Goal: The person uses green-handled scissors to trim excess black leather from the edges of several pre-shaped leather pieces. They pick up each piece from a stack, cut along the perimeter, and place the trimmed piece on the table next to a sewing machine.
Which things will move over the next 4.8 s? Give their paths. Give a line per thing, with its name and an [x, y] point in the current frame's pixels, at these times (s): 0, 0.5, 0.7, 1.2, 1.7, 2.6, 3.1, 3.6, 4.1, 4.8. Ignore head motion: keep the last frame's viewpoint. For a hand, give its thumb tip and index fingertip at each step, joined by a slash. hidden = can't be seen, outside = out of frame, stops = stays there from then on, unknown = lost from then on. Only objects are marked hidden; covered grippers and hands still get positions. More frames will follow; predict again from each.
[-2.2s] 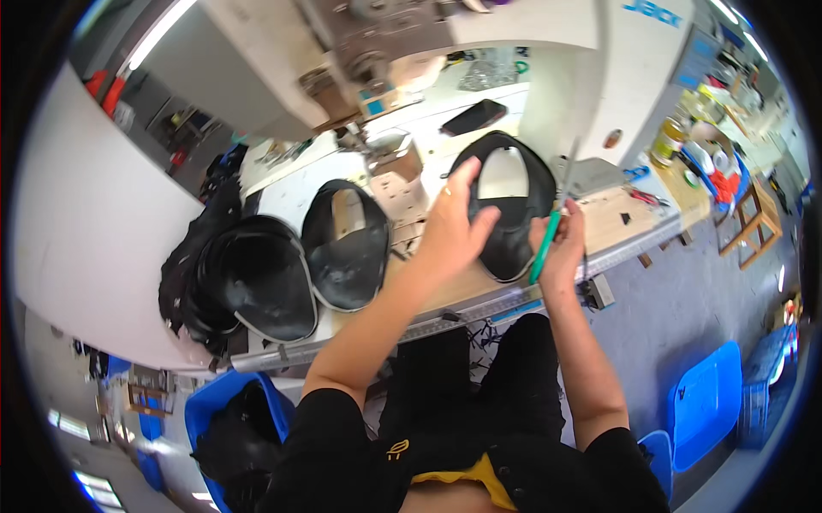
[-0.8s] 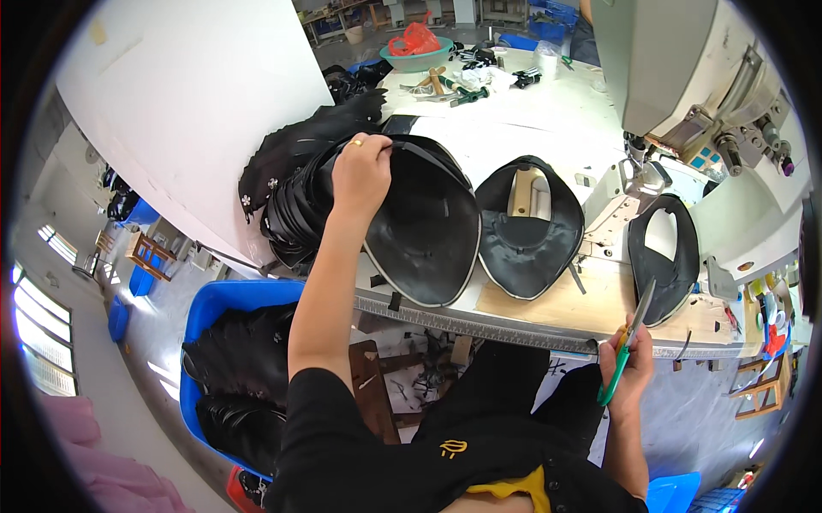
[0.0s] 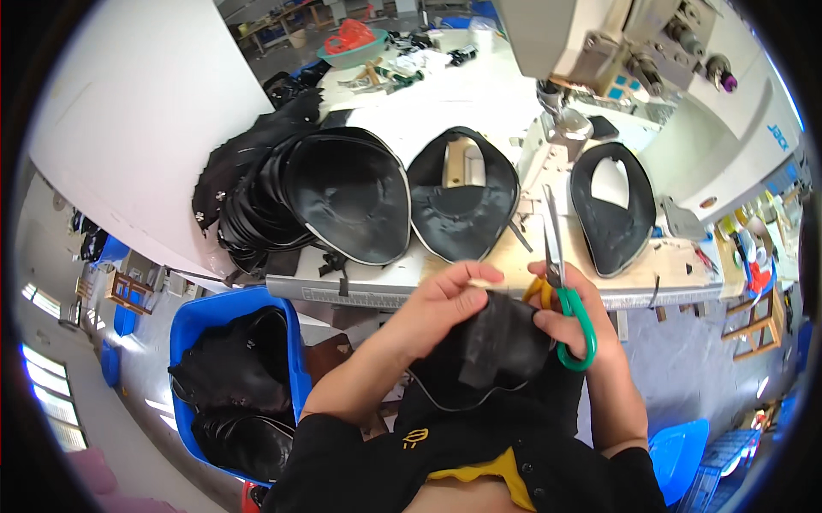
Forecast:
green and yellow handled scissors: [559, 285] [554, 300] [523, 319] [511, 309] [496, 330] [536, 285] [557, 319] [555, 314] [554, 314] [566, 300]
black leather shoe upper: [482, 349] [482, 323] [487, 333] [503, 334] [519, 324] [484, 311] [492, 308] [494, 305] [494, 307] [510, 326]
left hand: [486, 298]/[499, 278] [485, 295]/[493, 274] [491, 294]/[497, 279] [485, 333]/[480, 334] [471, 329]/[474, 330] [486, 317]/[494, 317] [478, 299]/[488, 293] [481, 300]/[490, 292] [495, 307]/[501, 300] [474, 352]/[475, 334]
right hand: [539, 320]/[532, 269] [529, 313]/[542, 253] [519, 323]/[508, 278] [497, 325]/[504, 281] [490, 332]/[505, 290] [513, 308]/[523, 265] [564, 339]/[561, 298] [562, 333]/[563, 290] [557, 336]/[562, 291] [546, 325]/[547, 272]

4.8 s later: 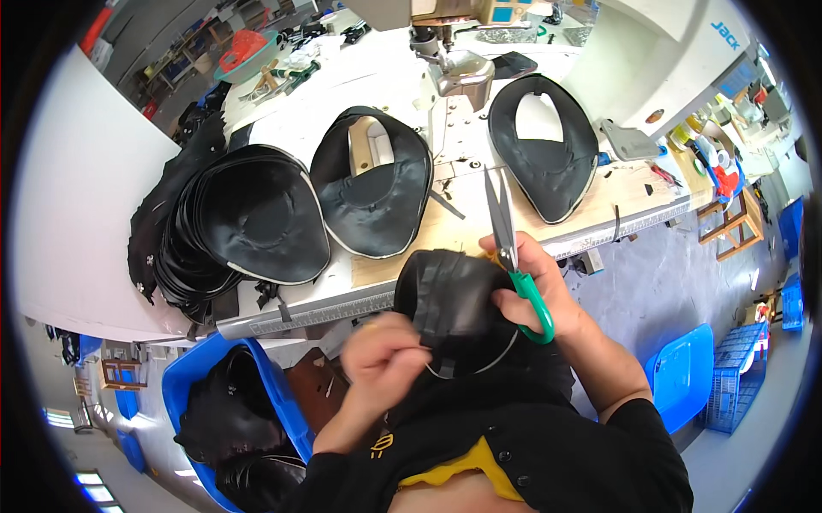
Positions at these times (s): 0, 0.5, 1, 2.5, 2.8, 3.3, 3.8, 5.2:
green and yellow handled scissors: [514, 267] [467, 239] [531, 280] [533, 300] [530, 320] [527, 306] [529, 313] [519, 318]
black leather shoe upper: [456, 312] [469, 317] [452, 302] [457, 320] [459, 325] [464, 319] [442, 322] [458, 322]
left hand: [423, 352]/[420, 332] [443, 356]/[458, 317] [413, 296]/[412, 266] [459, 322]/[450, 317] [455, 320]/[449, 313] [471, 315]/[466, 309] [423, 311]/[410, 296] [459, 333]/[444, 318]
right hand: [498, 298]/[482, 242] [466, 264]/[445, 209] [550, 301]/[538, 253] [552, 308]/[530, 272] [531, 361]/[511, 305] [539, 332]/[527, 276] [524, 366]/[518, 289] [529, 360]/[516, 294]

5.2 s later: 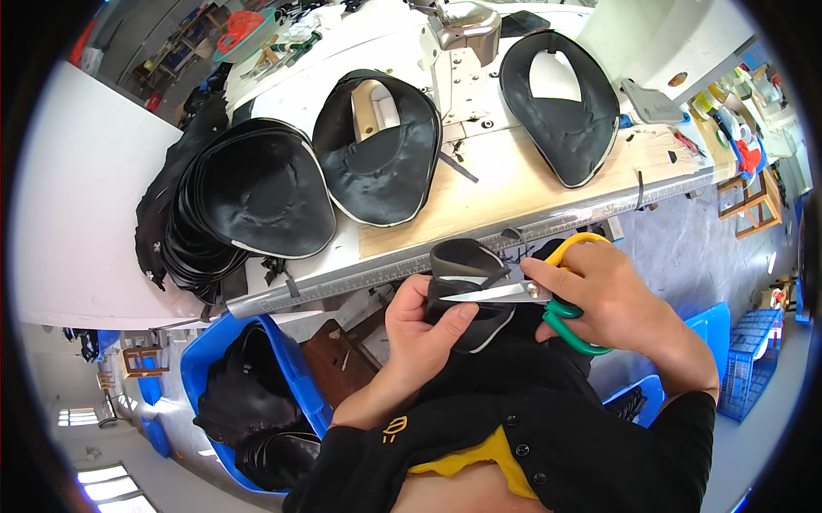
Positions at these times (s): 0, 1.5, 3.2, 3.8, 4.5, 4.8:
green and yellow handled scissors: [536, 291] [543, 275] [624, 150] [645, 171] [640, 185] [621, 162]
black leather shoe upper: [470, 295] [469, 295] [568, 114] [560, 113] [539, 103] [533, 103]
left hand: [471, 307]/[455, 291] [452, 293]/[437, 269] [550, 163]/[536, 124] [549, 192]/[555, 167] [510, 143]/[512, 133] [502, 141]/[507, 132]
right hand: [547, 337]/[532, 265] [545, 318]/[544, 246] [608, 154]/[617, 135] [622, 166]/[640, 149] [620, 180]/[635, 165] [598, 165]/[609, 142]

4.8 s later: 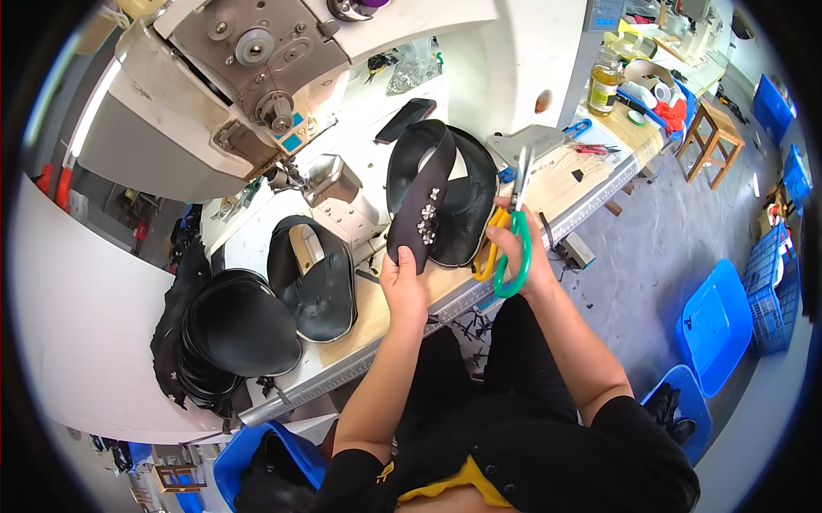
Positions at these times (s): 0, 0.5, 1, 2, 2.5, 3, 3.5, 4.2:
green and yellow handled scissors: [514, 215] [513, 209] [421, 265] [555, 284] [474, 303] [459, 329] [362, 339] [375, 301]
black leather shoe upper: [421, 199] [413, 197] [391, 193] [450, 201] stops
black leather shoe upper: [244, 326] [244, 326] [244, 326] [244, 326] [244, 326] [259, 320] [271, 382] [383, 370]
black leather shoe upper: [462, 205] [462, 205] [418, 184] hidden hidden hidden hidden hidden
left hand: [402, 245]/[410, 232] [395, 246]/[400, 232] [385, 250]/[392, 235] [461, 315]/[450, 283] [216, 350]/[205, 346] [206, 307]/[204, 307] [215, 349]/[209, 342] [322, 333]/[354, 339]
right hand: [489, 231]/[498, 202] [485, 228]/[491, 197] [418, 279]/[411, 238] [542, 293]/[542, 265] [460, 325]/[460, 289] [446, 357]/[444, 317] [354, 398]/[333, 299] [378, 331]/[355, 290]

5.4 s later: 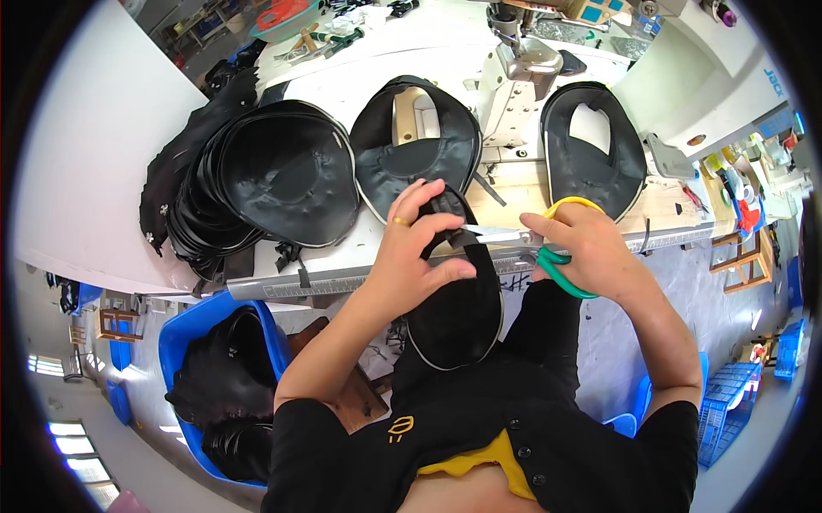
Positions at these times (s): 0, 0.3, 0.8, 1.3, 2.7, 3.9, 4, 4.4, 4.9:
green and yellow handled scissors: [537, 241] [536, 251] [491, 234] [486, 235] [560, 249] [569, 240] [545, 249] [532, 223] [560, 226]
black leather shoe upper: [455, 282] [451, 285] [445, 276] [463, 285] [433, 291] [443, 280] [443, 279] [451, 289] [504, 298]
small black leather scrap: hidden hidden hidden hidden hidden [468, 210] [472, 209] [381, 230] [290, 253]
left hand: [456, 245]/[451, 216] [442, 255]/[449, 241] [447, 254]/[448, 245] [440, 250]/[442, 245] [463, 240]/[467, 234] [461, 210]/[461, 206] [460, 207]/[461, 205] [370, 225]/[376, 219] [284, 269]/[283, 257]
right hand: [541, 274]/[531, 221] [547, 282]/[538, 228] [455, 261]/[479, 221] [457, 260]/[474, 211] [562, 283]/[555, 230] [539, 267]/[558, 217] [508, 268]/[539, 215] [509, 239]/[532, 190] [531, 246]/[550, 200]

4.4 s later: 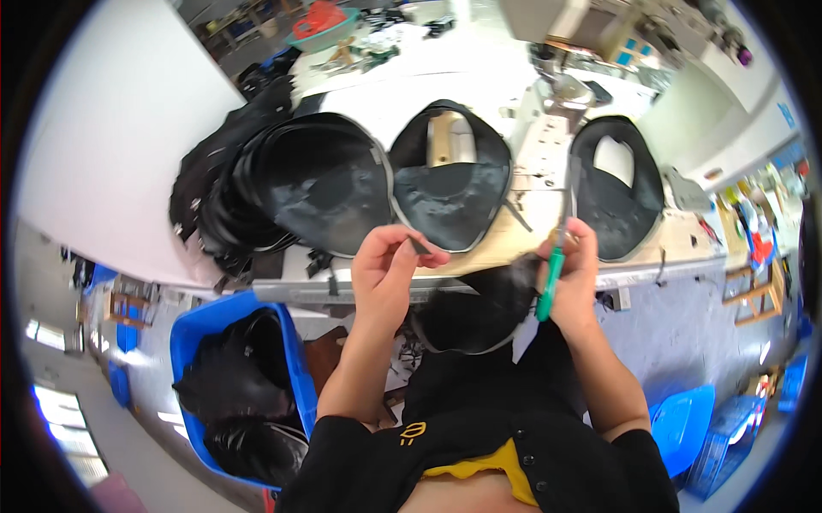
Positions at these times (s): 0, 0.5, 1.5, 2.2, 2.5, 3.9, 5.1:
green and yellow handled scissors: [559, 250] [585, 255] [544, 256] [572, 300] [565, 300] [558, 311] [568, 310]
black leather shoe upper: [475, 308] [521, 324] [517, 344] [484, 312] [490, 314] [480, 323] [477, 317]
small black leather scrap: [419, 246] [321, 259] hidden hidden hidden hidden hidden
left hand: [409, 240]/[415, 235] [314, 274]/[314, 262] [480, 358]/[499, 318] [455, 286]/[454, 266] [459, 293]/[456, 269] [475, 319]/[473, 293] [458, 302]/[457, 289]
right hand: [535, 265]/[561, 219] [556, 272]/[577, 230] [524, 286]/[530, 230] [586, 319]/[581, 278] [576, 326]/[575, 280] [570, 338]/[559, 288] [559, 335]/[566, 286]

